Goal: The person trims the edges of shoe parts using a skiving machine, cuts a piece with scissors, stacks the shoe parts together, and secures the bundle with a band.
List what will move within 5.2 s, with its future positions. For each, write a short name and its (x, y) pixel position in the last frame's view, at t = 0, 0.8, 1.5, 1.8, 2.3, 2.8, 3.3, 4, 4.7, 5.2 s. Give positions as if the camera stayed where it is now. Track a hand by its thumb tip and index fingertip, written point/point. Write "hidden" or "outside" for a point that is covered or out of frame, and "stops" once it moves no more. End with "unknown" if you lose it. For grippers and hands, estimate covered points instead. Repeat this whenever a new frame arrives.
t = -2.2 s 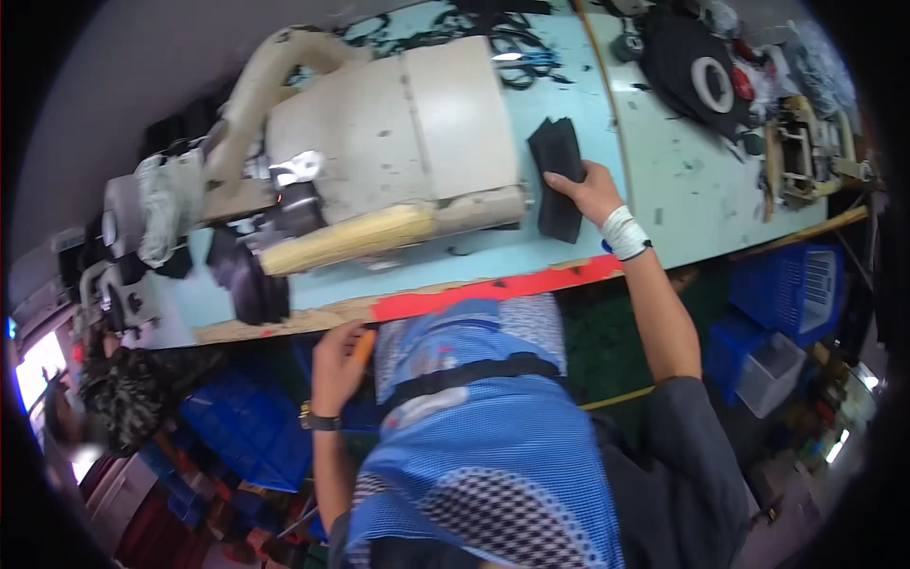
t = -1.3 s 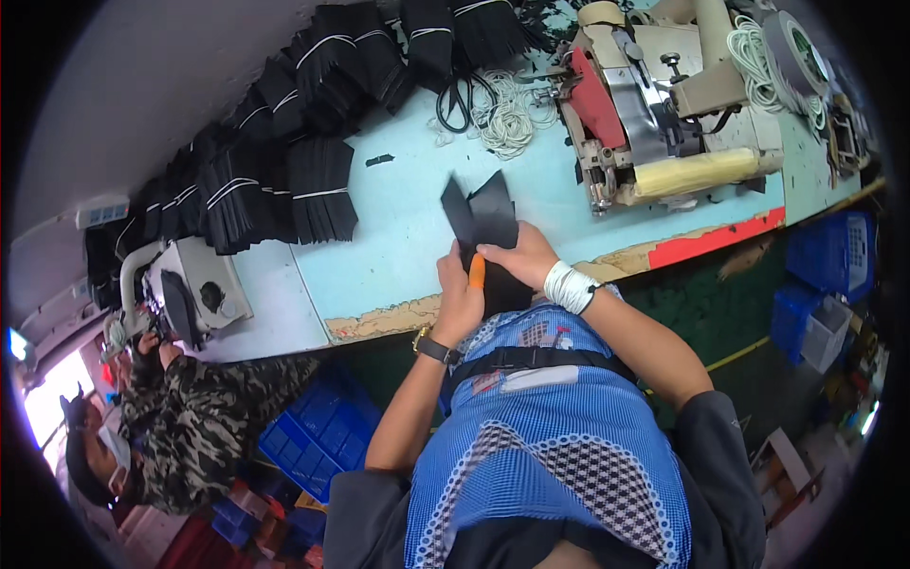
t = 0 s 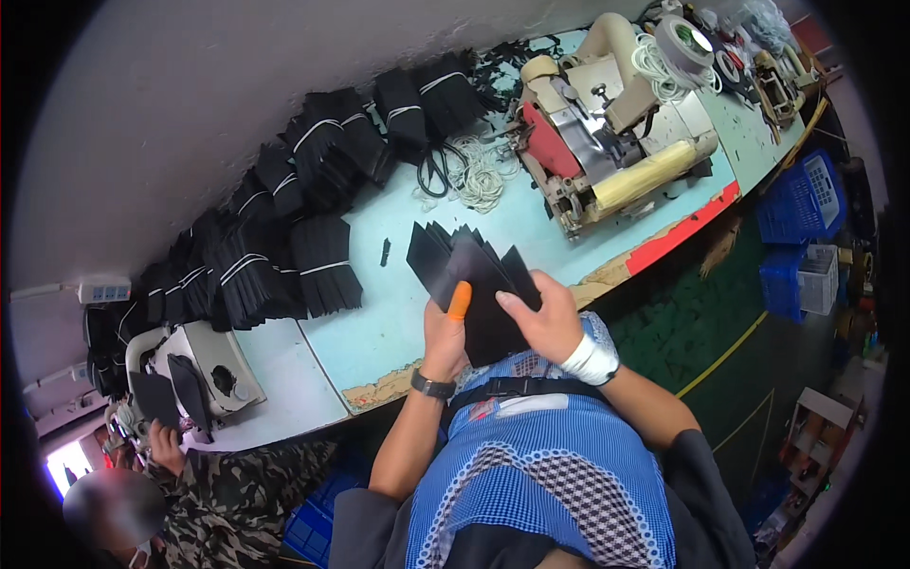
stack of black shoe parts: (476, 287) (474, 289) (540, 345) (627, 318) (663, 290) (622, 237) (602, 235) (621, 213) (612, 228) (617, 228)
left hand: (466, 282)/(475, 266) (467, 299)/(484, 282) (518, 357)/(521, 249) (629, 302)/(600, 247) (650, 258)/(632, 223) (614, 201)/(600, 186) (571, 176)/(566, 185) (565, 161)/(565, 168) (565, 178)/(561, 184) (563, 182)/(554, 181)
right hand: (504, 290)/(518, 277) (491, 333)/(503, 285) (558, 324)/(515, 342) (628, 305)/(591, 330) (672, 276)/(634, 294) (654, 277)/(631, 257) (647, 244)/(632, 263) (647, 228)/(622, 231) (644, 247)/(626, 250) (648, 231)/(632, 237)

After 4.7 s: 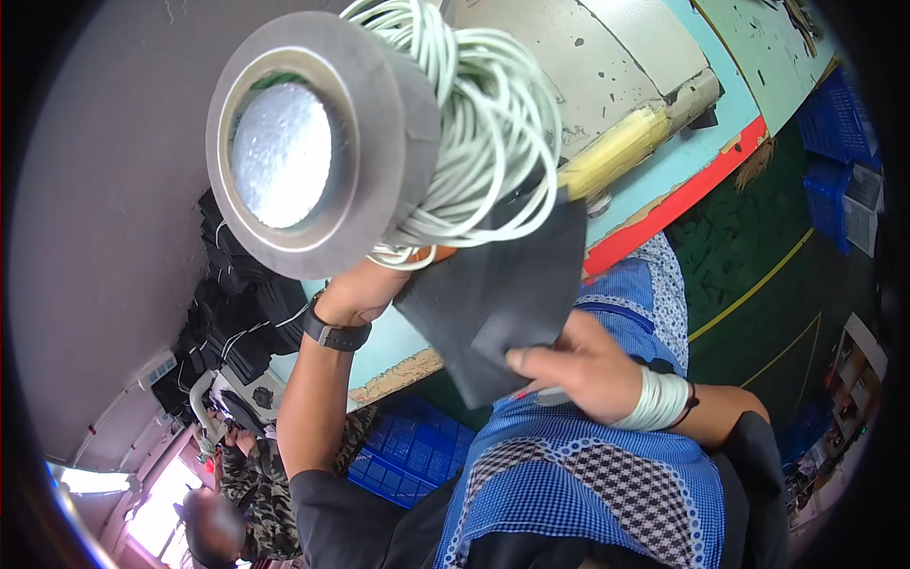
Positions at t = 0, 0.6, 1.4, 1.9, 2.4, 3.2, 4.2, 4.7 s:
stack of black shoe parts: (495, 296) (504, 293) (520, 288) (552, 277) (500, 315) (525, 327) (476, 304) (484, 298)
left hand: (436, 226)/(443, 223) (441, 225)/(440, 215) (427, 228)/(429, 211) (410, 231)/(427, 209) (408, 227)/(417, 231) (516, 267)/(495, 276) (460, 227)/(457, 223) (450, 243)/(440, 233)
right hand: (518, 344)/(505, 333) (522, 325)/(512, 319) (531, 316)/(522, 296) (550, 304)/(537, 281) (534, 341)/(518, 307) (646, 116)/(635, 54) (514, 337)/(500, 336) (506, 339)/(498, 345)

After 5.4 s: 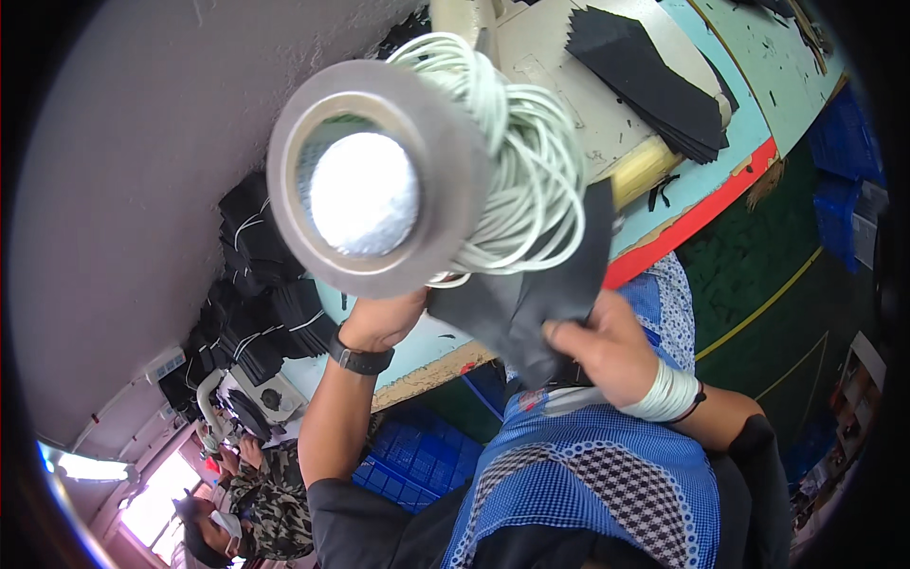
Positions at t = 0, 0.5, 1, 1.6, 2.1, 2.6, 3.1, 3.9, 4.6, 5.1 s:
stack of black shoe parts: (529, 299) (500, 324) (527, 309) (518, 316) (561, 300) (570, 356) (547, 331) (520, 319) (654, 74) outside
left hand: (447, 250)/(442, 226) (452, 258)/(453, 232) (442, 244)/(443, 234) (455, 255)/(452, 249) (481, 239)/(478, 249) (570, 289)/(554, 288) (514, 284)/(525, 270) (473, 250)/(481, 263) (627, 309)/(613, 262) (607, 334)/(604, 296)
right hand: (542, 326)/(530, 318) (525, 353)/(516, 339) (546, 327)/(533, 308) (545, 339)/(535, 319) (568, 328)/(559, 297) (659, 142)/(663, 72) (574, 344)/(564, 347) (533, 337)/(513, 328) (669, 203)/(666, 151) (641, 36)/(640, 4)

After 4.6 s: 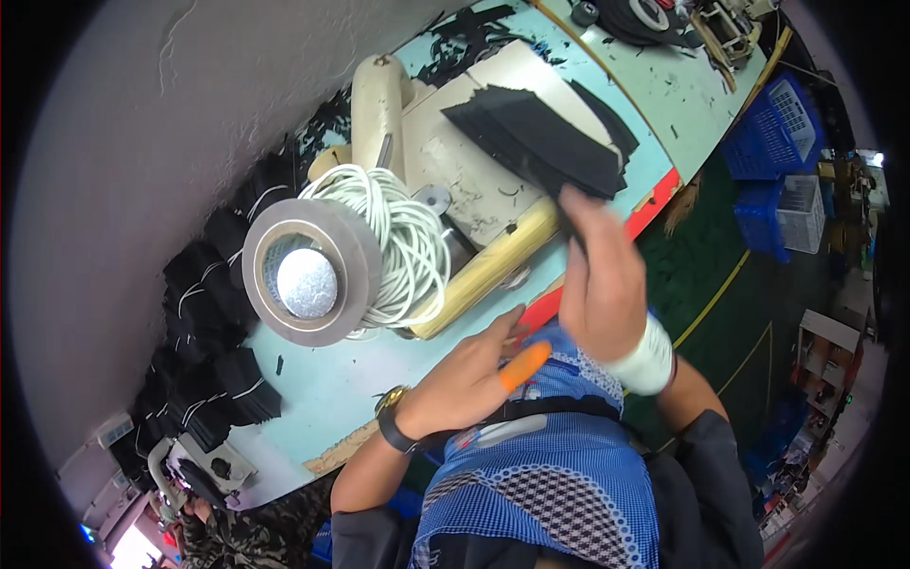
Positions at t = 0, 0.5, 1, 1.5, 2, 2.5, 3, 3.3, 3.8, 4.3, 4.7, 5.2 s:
stack of black shoe parts: (540, 142) (500, 61) (541, 271) (510, 391) (498, 412) (481, 411) (469, 390) (457, 382) (460, 390) (411, 365) (456, 404) (463, 415)
left hand: (535, 346)/(522, 309) (525, 372)/(519, 340) (548, 368)/(535, 332) (513, 434)/(508, 373) (484, 440)/(480, 379) (459, 409)/(451, 392) (444, 405)/(438, 385) (399, 392)/(410, 371) (414, 383)/(414, 384) (374, 332)/(375, 317) (364, 339)/(364, 313) (308, 339)/(332, 319)
right hand: (561, 251)/(553, 208) (540, 101)/(541, 70) (585, 301)/(564, 260) (574, 266)/(584, 251) (522, 368)/(509, 378) (492, 381)/(487, 360) (581, 149)/(570, 146) (580, 168)/(580, 164) (561, 229)/(579, 213) (533, 225)/(538, 217) (508, 212)/(504, 202) (531, 208)/(527, 196)

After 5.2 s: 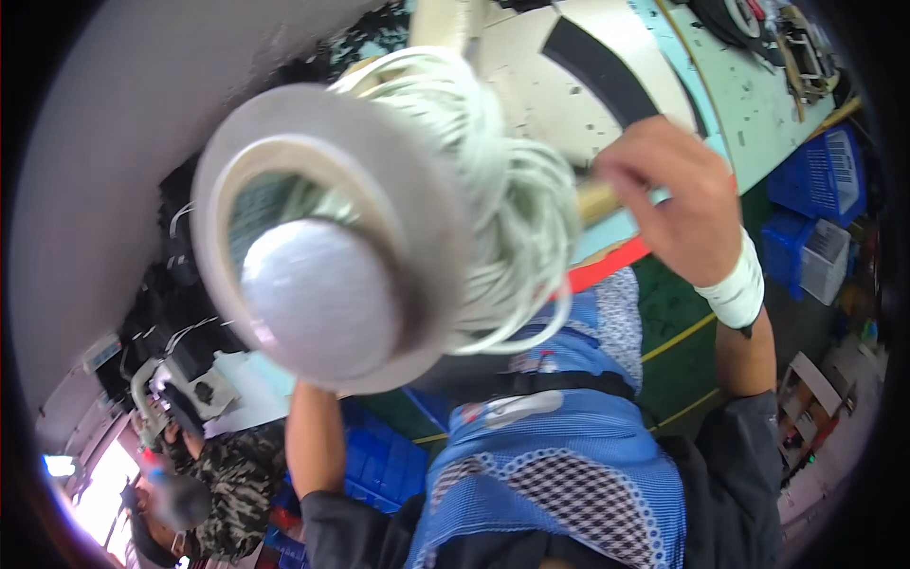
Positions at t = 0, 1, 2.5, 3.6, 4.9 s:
stack of black shoe parts: (462, 376) hidden (426, 374) hidden (524, 403)
left hand: (309, 267)/(338, 247) (388, 258)/(383, 254) (371, 264)/(365, 255) (369, 268)/(364, 254) (470, 399)/(485, 384)
right hand: (609, 178)/(608, 164) (581, 214)/(575, 200) (539, 203)/(535, 171) (570, 225)/(562, 214) (658, 91)/(671, 89)

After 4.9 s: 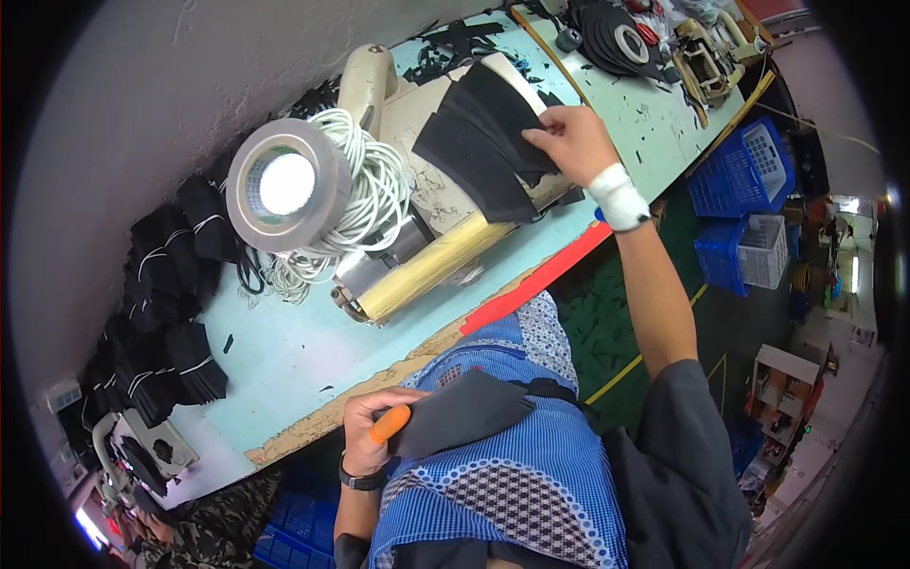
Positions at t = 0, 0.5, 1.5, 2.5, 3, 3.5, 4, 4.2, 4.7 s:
stack of black shoe parts: (458, 413) (589, 305) (675, 264) (602, 315) (416, 351) hidden hidden hidden (396, 388)
single curved black shoe part: (509, 117) (547, 144) (618, 170) (608, 129) stops
left hand: (407, 413)/(419, 401) (563, 260)/(555, 242) (623, 218)/(623, 210) (583, 330)/(571, 309) (372, 340)/(371, 333) (338, 323)/(340, 299) (316, 323)/(317, 301) (293, 310)/(294, 288) (290, 311)/(292, 291)
right hand: (535, 132)/(548, 128) (606, 174)/(616, 181) (645, 159)/(630, 166) (627, 307)/(591, 290) (493, 287)/(478, 262) (481, 209)/(477, 196) (493, 194)/(490, 188) (475, 213)/(473, 173) (457, 268)/(451, 263)

